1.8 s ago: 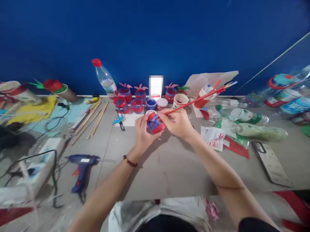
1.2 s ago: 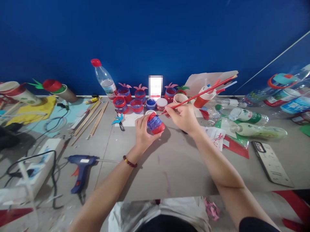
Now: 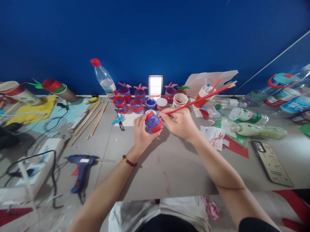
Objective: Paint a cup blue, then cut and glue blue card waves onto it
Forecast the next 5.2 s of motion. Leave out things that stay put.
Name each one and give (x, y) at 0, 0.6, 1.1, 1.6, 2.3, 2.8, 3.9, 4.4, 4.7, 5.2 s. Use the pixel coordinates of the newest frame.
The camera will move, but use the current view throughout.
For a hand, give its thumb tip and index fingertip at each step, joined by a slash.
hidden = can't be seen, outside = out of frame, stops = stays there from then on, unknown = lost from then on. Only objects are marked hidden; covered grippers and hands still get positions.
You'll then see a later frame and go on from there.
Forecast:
red and blue painted cup: (154, 123) (154, 122) (154, 122) (153, 122) (153, 121) (155, 121) (162, 123) stops
long red paintbrush: (193, 102) (198, 94) (190, 101) (194, 95) (203, 97) (178, 121) (172, 134) (224, 89) (202, 88) (199, 89)
left hand: (162, 129)/(149, 114) (161, 129)/(149, 114) (162, 129)/(148, 114) (161, 129)/(147, 114) (161, 128)/(147, 113) (160, 131)/(146, 113) (165, 137)/(155, 115) (165, 135)/(152, 115) stops
right hand: (162, 113)/(158, 120) (168, 107)/(167, 113) (160, 118)/(159, 126) (168, 108)/(167, 117) (165, 109)/(163, 116) (166, 126)/(160, 102) (170, 131)/(160, 113) (182, 97)/(175, 98) (172, 105)/(171, 109) (169, 107)/(169, 112)

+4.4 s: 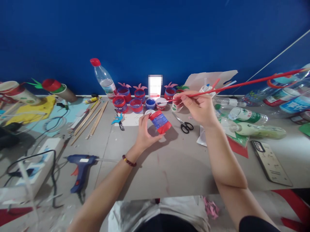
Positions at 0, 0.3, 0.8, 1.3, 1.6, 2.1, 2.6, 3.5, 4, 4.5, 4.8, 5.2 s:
long red paintbrush: (223, 89) (201, 88) (198, 89) (197, 92) (194, 96) (195, 91) (194, 97) (195, 94) (196, 90) (190, 96) (194, 95) (196, 90)
right hand: (181, 97)/(175, 98) (171, 105)/(171, 108) (169, 106)/(169, 112) (169, 109)/(165, 115) (164, 115)/(159, 120) (170, 107)/(166, 111) (163, 115)/(160, 121) (166, 112)/(162, 118) (169, 109)/(167, 115) (167, 112)/(163, 118) (164, 116)/(162, 124) (169, 109)/(166, 115)

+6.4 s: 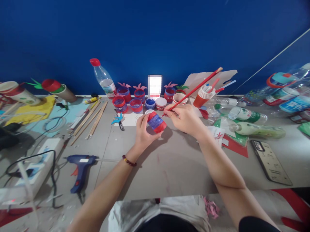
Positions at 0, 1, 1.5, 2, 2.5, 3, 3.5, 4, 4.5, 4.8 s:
right hand: (167, 110)/(164, 116) (165, 112)/(162, 118) (165, 111)/(162, 117) (166, 110)/(161, 115) (164, 110)/(161, 118) (166, 110)/(162, 115) (164, 112)/(161, 118) (167, 110)/(164, 115) (163, 115)/(162, 124) (170, 109)/(168, 116)

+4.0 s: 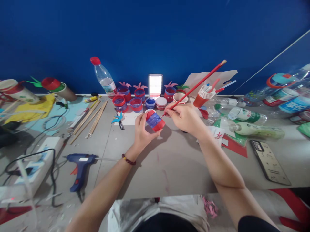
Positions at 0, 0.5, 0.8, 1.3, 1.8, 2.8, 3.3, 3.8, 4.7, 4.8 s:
right hand: (168, 110)/(165, 115) (163, 115)/(162, 123) (170, 108)/(168, 115) (165, 113)/(161, 120) (166, 111)/(165, 119) (164, 114)/(163, 122) (165, 111)/(161, 115) (169, 106)/(167, 111) (168, 104)/(167, 106) (163, 108)/(161, 111)

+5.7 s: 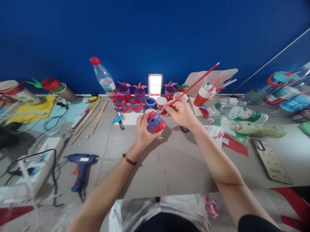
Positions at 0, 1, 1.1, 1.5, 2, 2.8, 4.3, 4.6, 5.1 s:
long red paintbrush: (185, 92) (184, 119) (184, 120) (174, 128) (222, 96) (190, 93) (195, 92) (196, 96) (199, 89)
right hand: (161, 107)/(162, 111) (165, 130)/(158, 109) (165, 129)/(159, 110) (165, 130)/(158, 114) (181, 96)/(172, 96) (164, 108)/(165, 111) (169, 105)/(166, 111) (164, 111)/(162, 119) (169, 106)/(167, 113)

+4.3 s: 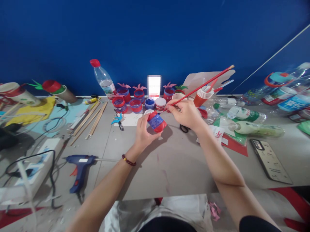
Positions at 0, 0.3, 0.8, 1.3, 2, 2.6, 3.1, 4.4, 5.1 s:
long red paintbrush: (193, 92) (193, 95) (197, 89) (187, 102) (190, 94) (186, 97) (190, 94) (191, 97) (189, 95)
right hand: (168, 105)/(165, 111) (163, 111)/(161, 119) (167, 106)/(165, 113) (162, 116)/(158, 120) (168, 108)/(166, 115) (161, 115)/(160, 121) (166, 111)/(164, 118) (161, 117)/(159, 124) (163, 113)/(160, 118)

